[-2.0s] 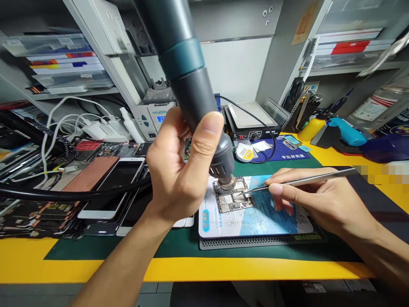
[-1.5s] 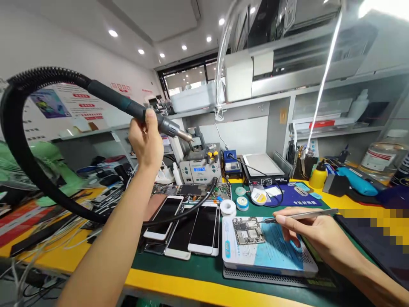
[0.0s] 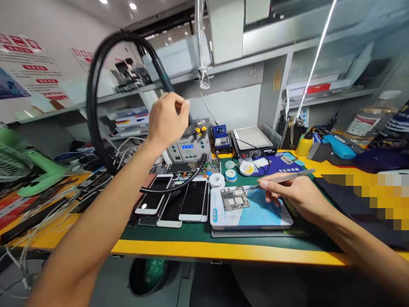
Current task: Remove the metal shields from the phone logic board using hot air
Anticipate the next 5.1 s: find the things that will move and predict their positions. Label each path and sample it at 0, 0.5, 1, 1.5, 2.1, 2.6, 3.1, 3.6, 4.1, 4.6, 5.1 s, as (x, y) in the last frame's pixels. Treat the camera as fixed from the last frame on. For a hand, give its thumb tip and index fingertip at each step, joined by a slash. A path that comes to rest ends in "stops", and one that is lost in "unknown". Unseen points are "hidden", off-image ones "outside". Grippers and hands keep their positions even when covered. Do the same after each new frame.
metal tweezers: (281, 179) (273, 184) (267, 187) stops
left hand: (188, 107)/(188, 111) (223, 208)/(224, 186) (223, 208)/(224, 188) stops
right hand: (259, 184)/(260, 188) (256, 193)/(258, 194) (256, 195)/(257, 194) (256, 195)/(256, 193) (254, 195)/(254, 194) (254, 196)/(255, 195) (254, 194)/(254, 193) (256, 192)/(257, 194) (254, 195)/(254, 193) stops

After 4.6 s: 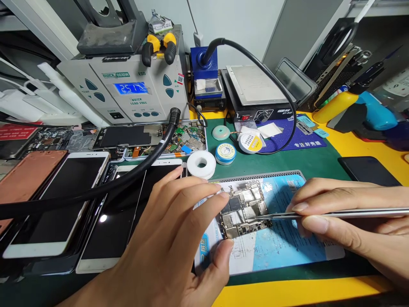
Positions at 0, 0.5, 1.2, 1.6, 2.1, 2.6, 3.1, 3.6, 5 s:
metal tweezers: (337, 214) (340, 214) (347, 205) (354, 199) (354, 196) (376, 187) (404, 201) (385, 257) (356, 254)
left hand: (218, 230)/(234, 201) (214, 230)/(227, 204) (215, 231)/(227, 201) (220, 233)/(222, 193) (218, 237)/(220, 196) (216, 237)/(223, 197) (227, 242)/(228, 202) (219, 237)/(231, 210) (217, 232)/(231, 211)
right hand: (295, 219)/(297, 217) (294, 217)/(297, 215) (301, 207)/(306, 214) (306, 202)/(307, 205) (308, 200)/(304, 194) (323, 186)/(326, 196) (351, 194)/(342, 201) (313, 241)/(313, 243) (307, 243)/(306, 253)

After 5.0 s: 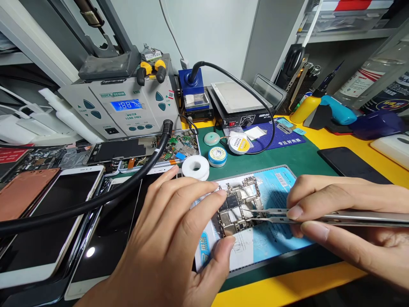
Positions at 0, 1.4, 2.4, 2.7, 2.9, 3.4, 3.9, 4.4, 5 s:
metal tweezers: (332, 217) (333, 217) (334, 217) (335, 217) (336, 217) (336, 217) (351, 185) outside (370, 142)
left hand: (216, 229)/(224, 200) (217, 227)/(223, 201) (216, 227)/(223, 200) (216, 228)/(223, 202) (215, 231)/(222, 203) (217, 227)/(224, 199) (216, 228)/(222, 199) (215, 230)/(222, 197) (248, 145)/(239, 136)
right hand: (296, 220)/(293, 226) (297, 219)/(292, 224) (295, 219)/(292, 224) (297, 217)/(294, 225) (296, 218)/(295, 225) (295, 218)/(291, 223) (327, 182)/(329, 182) (385, 113)/(371, 134) (342, 118)/(321, 119)

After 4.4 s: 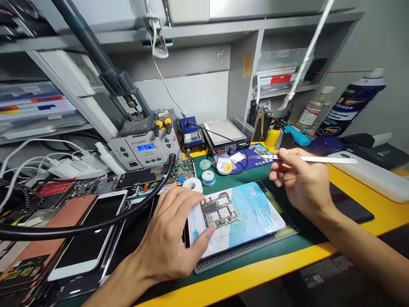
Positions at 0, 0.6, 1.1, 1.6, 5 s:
metal tweezers: (307, 159) (293, 161) (286, 174) (224, 169) (234, 172)
small round tin of yellow flux: (225, 168) (227, 166) (202, 166) (201, 180) hidden
white and yellow tin lid: (225, 165) (228, 163) (203, 163) (203, 175) (221, 170)
left hand: (203, 226)/(205, 202) (230, 168)/(224, 161) (209, 169)/(204, 158) (211, 178)/(203, 160) unknown
right hand: (278, 149)/(280, 158) (270, 150)/(263, 150) (261, 166)/(253, 161) (210, 173)/(207, 160) (215, 175)/(216, 165)

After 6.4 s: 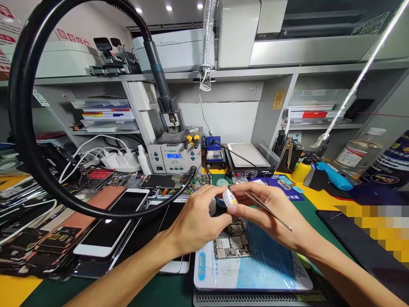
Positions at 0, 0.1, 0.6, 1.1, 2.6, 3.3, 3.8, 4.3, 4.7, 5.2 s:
metal tweezers: (265, 208) (267, 210) (269, 212) (270, 208) (264, 198) (242, 199) (240, 210) (294, 173) (300, 189) (289, 184)
small round tin of yellow flux: (225, 200) (225, 201) (223, 200) (223, 200) (209, 184) (201, 176) (202, 178) (217, 197) (223, 204) (219, 206)
white and yellow tin lid: (229, 199) (228, 199) (226, 197) (224, 197) (239, 188) (221, 192) (201, 201) stops
left hand: (227, 212)/(234, 193) (227, 213)/(233, 195) (229, 214)/(232, 199) (226, 215)/(228, 191) (215, 194)/(207, 178) (208, 182)/(199, 171) (209, 184)/(201, 172) (218, 210)/(216, 185) (224, 220)/(221, 193) (222, 219)/(218, 195)
right hand: (229, 208)/(226, 196) (228, 208)/(224, 196) (227, 208)/(222, 197) (230, 208)/(225, 192) (242, 197)/(240, 187) (226, 198)/(224, 188) (222, 203)/(217, 197) (270, 169)/(254, 171) (261, 186)/(259, 202) (256, 183)/(260, 216)

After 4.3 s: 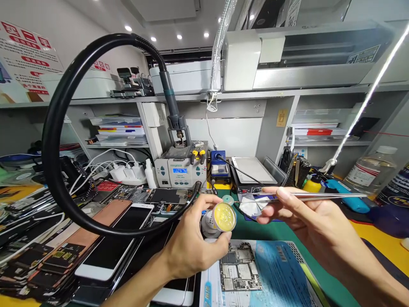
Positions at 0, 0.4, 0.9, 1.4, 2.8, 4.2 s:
metal tweezers: (304, 197) (311, 217) (299, 209) (292, 208) (292, 211) (295, 212)
small round tin of yellow flux: (224, 217) (230, 227) (226, 229) stops
left hand: (225, 232)/(222, 205) (232, 245)/(228, 214) (230, 244)/(226, 217) (226, 241)/(223, 215) (228, 245)/(224, 220) (226, 245)/(222, 220)
right hand: (278, 192)/(262, 192) (270, 211)/(269, 228) (264, 207)/(271, 243) (259, 209)/(267, 246) (255, 210)/(265, 246) (256, 211)/(263, 244)

